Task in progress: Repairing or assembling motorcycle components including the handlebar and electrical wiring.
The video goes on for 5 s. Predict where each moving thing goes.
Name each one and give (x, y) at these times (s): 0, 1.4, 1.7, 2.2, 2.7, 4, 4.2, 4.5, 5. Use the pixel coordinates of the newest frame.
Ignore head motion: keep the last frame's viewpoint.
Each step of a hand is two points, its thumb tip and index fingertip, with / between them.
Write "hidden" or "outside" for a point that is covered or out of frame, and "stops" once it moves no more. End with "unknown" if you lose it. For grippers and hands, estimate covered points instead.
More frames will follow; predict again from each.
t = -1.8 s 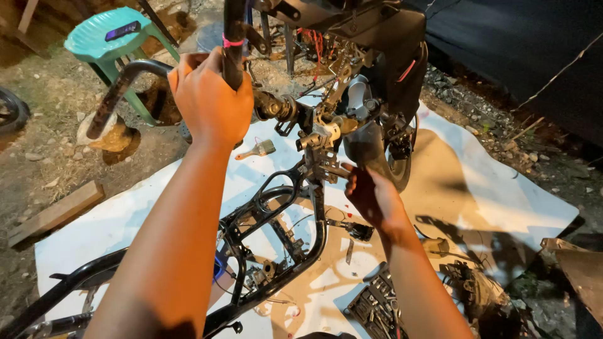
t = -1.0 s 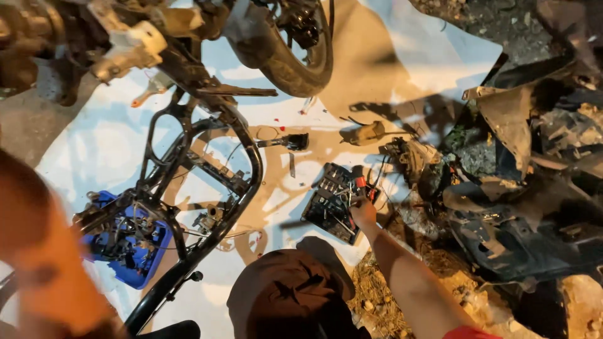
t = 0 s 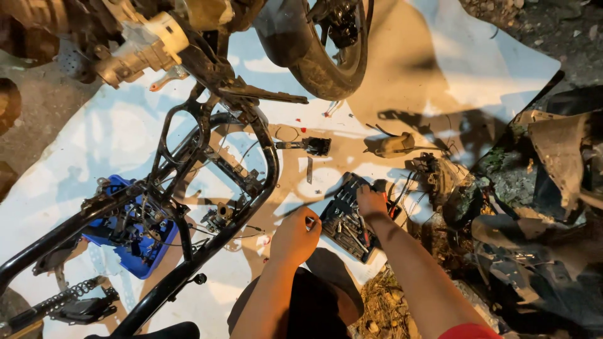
small metal bolt: (309, 222) outside outside outside outside outside outside stops
left hand: (320, 222)/(315, 220) outside outside outside outside outside outside outside outside
right hand: (363, 206)/(361, 194) outside outside outside outside outside outside outside outside

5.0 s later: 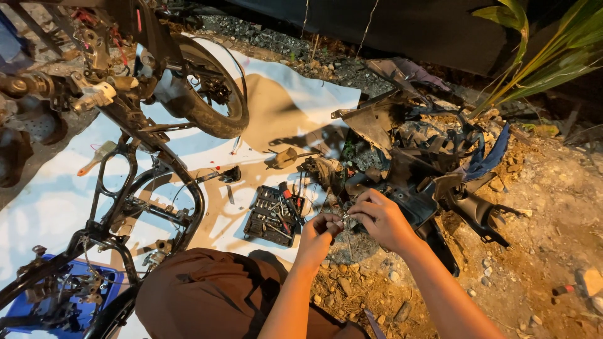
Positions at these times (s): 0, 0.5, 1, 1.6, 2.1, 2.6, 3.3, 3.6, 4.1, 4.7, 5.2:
small metal bolt: (340, 219) (340, 222) (341, 221) (341, 221) (338, 222) (338, 223) (338, 220) (335, 221) (334, 220) (333, 218) (327, 211)
left hand: (340, 224)/(340, 223) (339, 226)/(339, 225) (340, 225)/(337, 224) (340, 225)/(338, 222) (336, 226)/(336, 222) (336, 226)/(335, 221) (337, 222)/(333, 217) (336, 224)/(334, 220) (336, 232)/(332, 223) (337, 221)/(336, 215) (322, 212)/(324, 207)
right hand: (355, 216)/(352, 211) (352, 218)/(358, 208) (352, 218)/(360, 211) (352, 218)/(369, 216) (350, 221)/(366, 222) (349, 220)/(360, 219) (345, 218)/(361, 216) (346, 218)/(364, 215) (346, 221)/(355, 215) (343, 217)/(347, 214) (341, 218)/(337, 211)

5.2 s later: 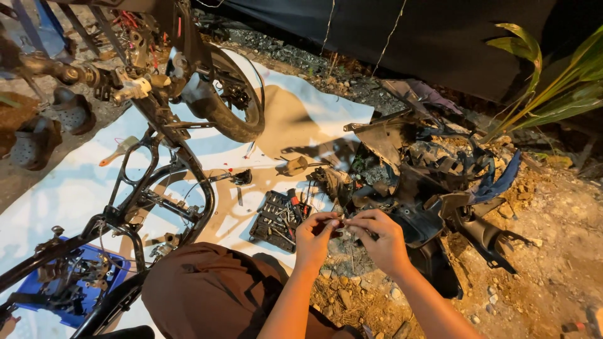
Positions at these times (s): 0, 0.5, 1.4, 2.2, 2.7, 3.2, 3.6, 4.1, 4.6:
small metal bolt: (340, 221) (335, 220) (337, 224) (337, 223) (335, 223) (325, 217) (329, 213) (330, 212) (326, 209)
thin metal hex key: (351, 244) (350, 245) (350, 247) (351, 248) (348, 247) (340, 240) (347, 241) stops
left hand: (336, 221)/(337, 217) (330, 217)/(332, 216) (334, 222)/(336, 222) (336, 222)/(336, 224) (334, 222)/(334, 223) (325, 216)/(327, 216) (327, 213)/(328, 215) (327, 213)/(329, 214) (324, 209)/(326, 210)
right hand: (353, 229)/(350, 221) (350, 227)/(346, 221) (348, 226)/(351, 229) (347, 227)/(349, 229) (345, 225)/(347, 227) (332, 222)/(338, 219) (342, 212)/(341, 215) stops

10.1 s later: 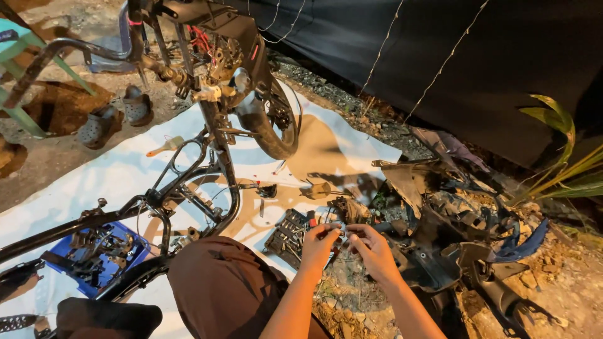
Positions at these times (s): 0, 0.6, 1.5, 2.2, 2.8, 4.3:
small metal bolt: (340, 229) (343, 239) (342, 241) (338, 235) (335, 231) hidden
left hand: (337, 230)/(340, 227) (341, 238)/(343, 239) (343, 242)/(345, 242) (334, 233)/(338, 234) (334, 231)/(335, 226) (268, 176)/(271, 179)
right hand: (350, 235)/(347, 231) (348, 249)/(351, 239) (348, 253)/(348, 244) (342, 241)/(344, 235) (339, 237)/(341, 234) (318, 248)/(317, 248)

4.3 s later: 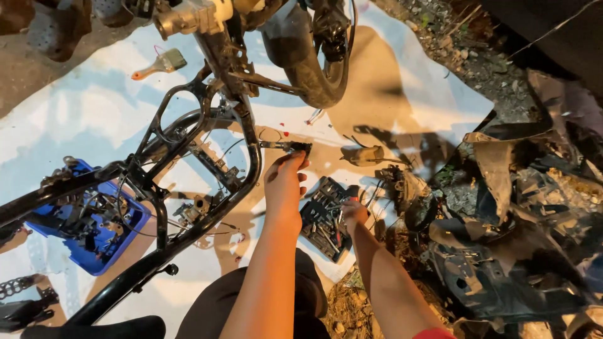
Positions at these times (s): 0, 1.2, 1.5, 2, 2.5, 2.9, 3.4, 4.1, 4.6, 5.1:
small metal bolt: hidden hidden hidden hidden hidden hidden (322, 180) (322, 150) (295, 134) (283, 137)
metal ratchet wrench: hidden hidden hidden hidden hidden hidden hidden hidden (330, 237) (336, 157)
left hand: (301, 155)/(305, 156) (296, 148)/(302, 148) (296, 148)/(301, 149) (298, 146)/(302, 148) (299, 145)/(302, 148) (299, 144)/(302, 148) (330, 177)/(321, 170) (327, 155)/(328, 151) (292, 133)/(294, 131) (275, 135)/(275, 129)
right hand: (348, 204)/(346, 202) (321, 205)/(328, 193) (327, 199)/(333, 188) (328, 196)/(334, 183) (327, 196)/(335, 186) (329, 191)/(333, 188) (336, 187)/(333, 178) (332, 220)/(345, 218) (326, 226)/(329, 229) (321, 160)/(319, 149)

